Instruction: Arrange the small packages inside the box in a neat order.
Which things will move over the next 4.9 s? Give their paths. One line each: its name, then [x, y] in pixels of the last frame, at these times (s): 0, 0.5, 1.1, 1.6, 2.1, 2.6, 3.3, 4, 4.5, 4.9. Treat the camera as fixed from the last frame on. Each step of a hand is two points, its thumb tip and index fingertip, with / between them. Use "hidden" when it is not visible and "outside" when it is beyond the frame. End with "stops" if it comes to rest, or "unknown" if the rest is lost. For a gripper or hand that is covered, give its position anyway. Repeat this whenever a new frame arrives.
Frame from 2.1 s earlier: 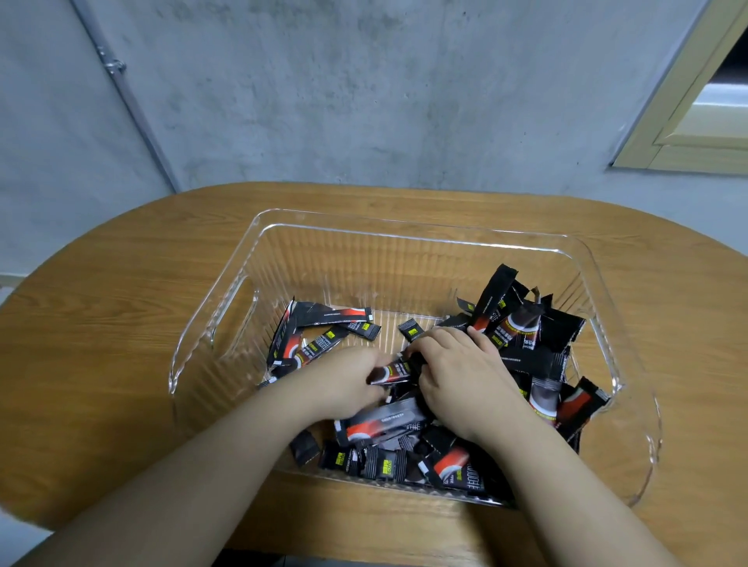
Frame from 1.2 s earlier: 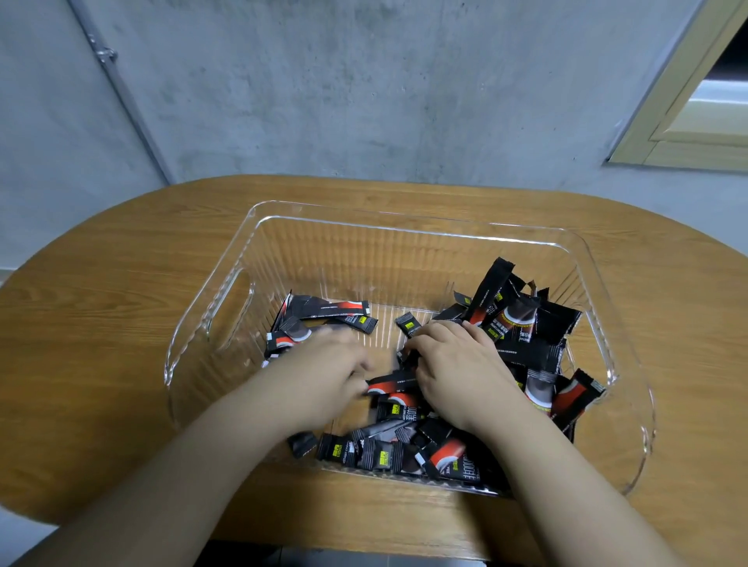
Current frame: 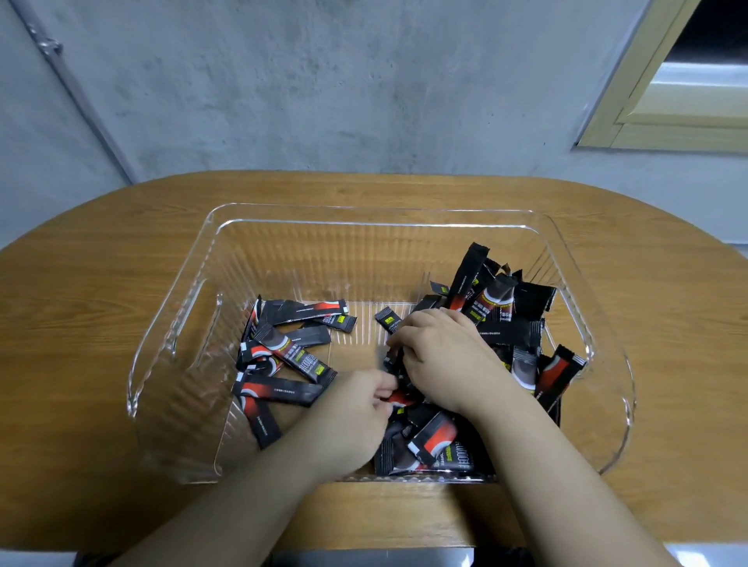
heap of black coffee sachets: [491, 354] [496, 353] [499, 352] [495, 353] [499, 353] [499, 352] [506, 354] [505, 357] [512, 364] [511, 361]
left hand: [386, 391]/[398, 366] [409, 388]/[395, 370] [375, 333]/[384, 340] [414, 346]/[437, 324] [401, 347]/[416, 334] [419, 328]/[431, 306] [372, 376]/[387, 363] [395, 454]/[437, 464] [408, 409]/[424, 424] [435, 472]/[421, 447]
right hand: [401, 335]/[378, 332] [398, 350]/[395, 345] [406, 340]/[391, 329] [431, 341]/[417, 337] [418, 335]/[415, 336] [407, 337]/[411, 324] [390, 357]/[413, 337] [393, 383]/[403, 380] [400, 389]/[412, 389] [395, 370]/[410, 370]

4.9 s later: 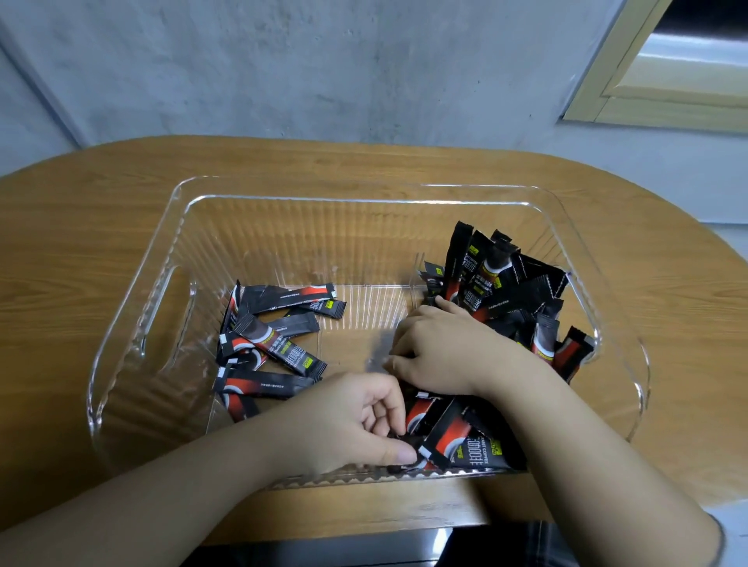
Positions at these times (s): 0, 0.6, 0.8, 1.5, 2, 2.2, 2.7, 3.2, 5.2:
black and red coffee sachet: [294, 297] [294, 297] [294, 297] [294, 297] [305, 298] [317, 295] [323, 309] stops
black coffee sachet with yellow label: [323, 306] [323, 306] [323, 306] [323, 306] [323, 306] [323, 306] [291, 295] [292, 289] [278, 287]
black coffee sachet with yellow label: [278, 345] [278, 345] [278, 345] [271, 346] [331, 350] [329, 350] [331, 344] [329, 342] [338, 318]
black and red coffee sachet: [264, 385] [264, 385] [264, 385] [268, 380] [304, 403] stops
heap of black coffee sachets: [497, 341] [504, 336] [508, 335] [472, 349] stops
left hand: [421, 457]/[406, 432] [450, 465]/[450, 441] [447, 463]/[431, 442] [243, 331]/[264, 274] [320, 347]/[347, 314] [267, 333]/[315, 296] [253, 307]/[251, 304] [263, 293]/[288, 285] unknown
right hand: [378, 352]/[393, 351] [382, 356]/[405, 352] [377, 366]/[400, 358] [342, 357]/[361, 360] [333, 360]/[340, 310] [337, 352]/[336, 321] [341, 349]/[342, 321] [345, 348]/[332, 311] [347, 328]/[346, 302]

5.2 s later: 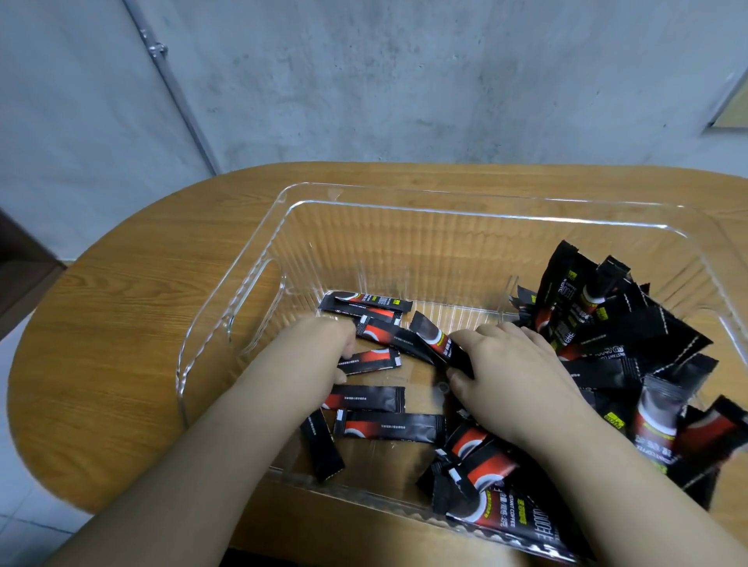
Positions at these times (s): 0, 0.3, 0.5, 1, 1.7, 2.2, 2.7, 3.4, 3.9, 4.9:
black and red coffee sachet: [360, 311] [360, 311] [362, 312] [366, 313] [372, 315] [381, 314] [355, 315] [359, 325] stops
black coffee sachet with yellow label: [437, 339] [439, 338] [442, 333] [443, 332] [442, 333] [442, 334] [425, 347] [387, 347] [374, 344] [349, 339]
black coffee sachet with yellow label: hidden hidden hidden hidden hidden hidden hidden hidden [409, 370] [416, 356]
right hand: [441, 351]/[440, 324] [441, 352]/[443, 326] [443, 350]/[446, 326] [446, 351]/[448, 326] [447, 349]/[447, 321] [447, 350]/[454, 327] [435, 357]/[432, 325] [429, 356]/[437, 328] [422, 364]/[421, 354] [462, 333]/[452, 338]

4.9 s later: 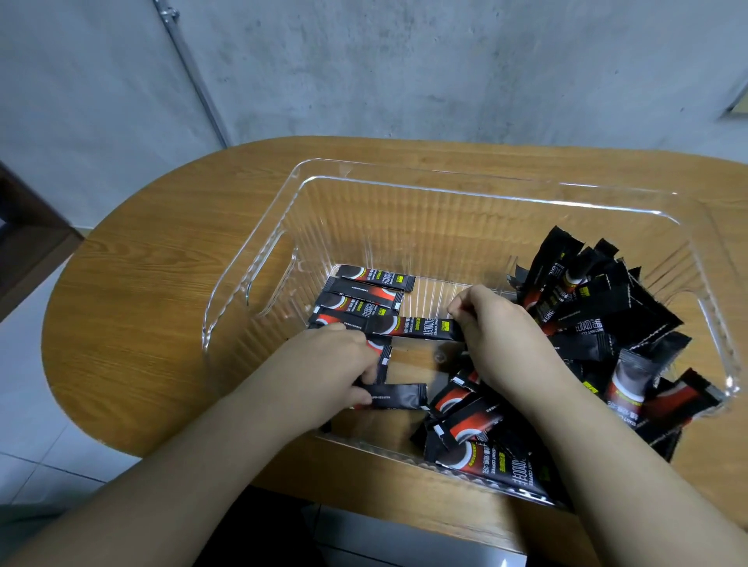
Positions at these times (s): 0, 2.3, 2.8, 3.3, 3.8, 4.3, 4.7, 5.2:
black and red coffee sachet: [386, 396] [340, 393] stops
black coffee sachet with yellow label: [417, 327] [416, 329] [417, 322] [419, 319] [422, 318] [421, 318] [423, 314] [428, 306]
right hand: [461, 307]/[451, 311] [458, 306]/[448, 313] [459, 298]/[452, 306] [461, 297]/[454, 305] [464, 299]/[456, 305] [465, 295]/[456, 305] [468, 292]/[458, 302] [488, 306]/[464, 292]

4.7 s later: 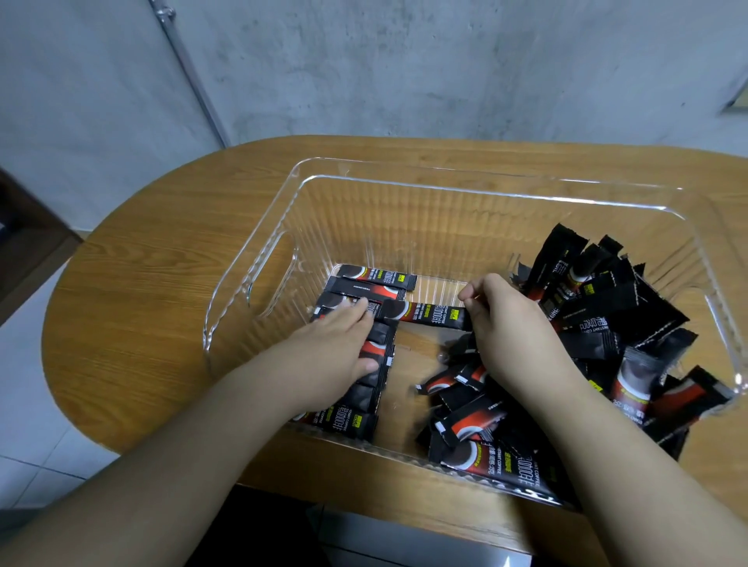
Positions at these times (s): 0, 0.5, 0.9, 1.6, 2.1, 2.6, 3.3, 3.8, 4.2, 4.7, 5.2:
black and red coffee sachet: [366, 290] [366, 290] [385, 285] [385, 285] [385, 285] [385, 285] [385, 285] hidden hidden hidden hidden
black coffee sachet with yellow label: [425, 313] [432, 304] [436, 301] [436, 297] [392, 271] [383, 269] stops
black and red coffee sachet: hidden hidden hidden hidden hidden [471, 339] [468, 314] [418, 298] [385, 296] [395, 290] [384, 285]
left hand: [378, 356]/[377, 300] [370, 320]/[367, 276] [367, 300]/[376, 263] [426, 306]/[434, 273] [356, 277]/[375, 258] [464, 344]/[455, 329] [451, 317]/[462, 311] [367, 266]/[392, 270] [327, 290]/[340, 263] [372, 289]/[382, 280] [437, 309]/[429, 304]
right hand: [470, 291]/[461, 301] [491, 304]/[466, 291] [489, 304]/[467, 291] [473, 286]/[469, 286] [461, 288]/[466, 288] [500, 300]/[479, 279] [483, 310]/[464, 285] [465, 321]/[452, 298] [466, 318]/[441, 299] [464, 318]/[440, 298] [467, 320]/[451, 301]

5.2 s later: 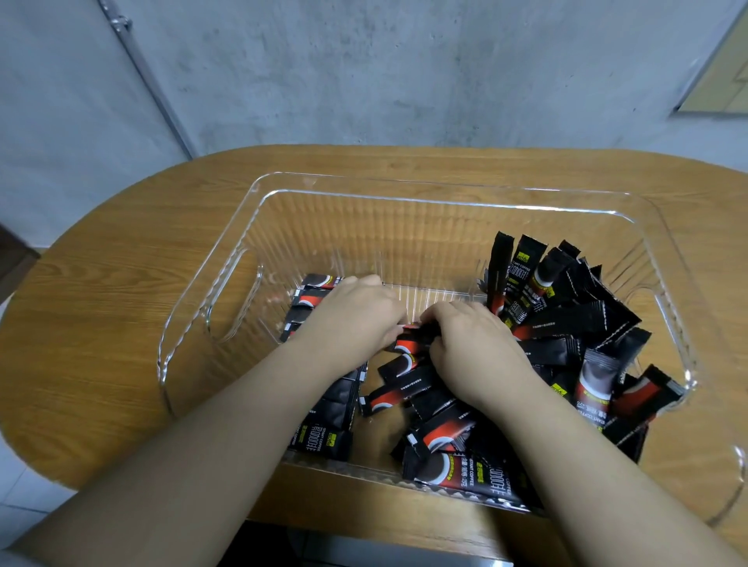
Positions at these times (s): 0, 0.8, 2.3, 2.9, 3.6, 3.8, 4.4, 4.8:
black coffee sachet with yellow label: [411, 330] [350, 322] [340, 321] stops
black and red coffee sachet: [409, 346] [409, 346] [344, 343] [330, 343] stops
black coffee sachet with yellow label: [400, 366] [400, 366] [400, 366] [419, 364] [365, 354] [345, 371] [344, 362] hidden
black and red coffee sachet: [397, 393] [397, 393] [397, 393] [397, 393] [397, 393] [397, 393] [397, 393] [380, 411]
left hand: [408, 318]/[401, 313] [324, 314]/[325, 312] [326, 337]/[334, 320] [413, 371]/[404, 366] [336, 344]/[341, 351] [313, 343]/[332, 349] [346, 360]/[339, 347] [402, 418]/[370, 400]
right hand: [437, 327]/[421, 309] [436, 328]/[427, 302] [427, 330]/[420, 318] [430, 334]/[419, 320] [423, 323]/[418, 310] [424, 322]/[419, 312] [409, 324]/[419, 331] [409, 355]/[412, 341]

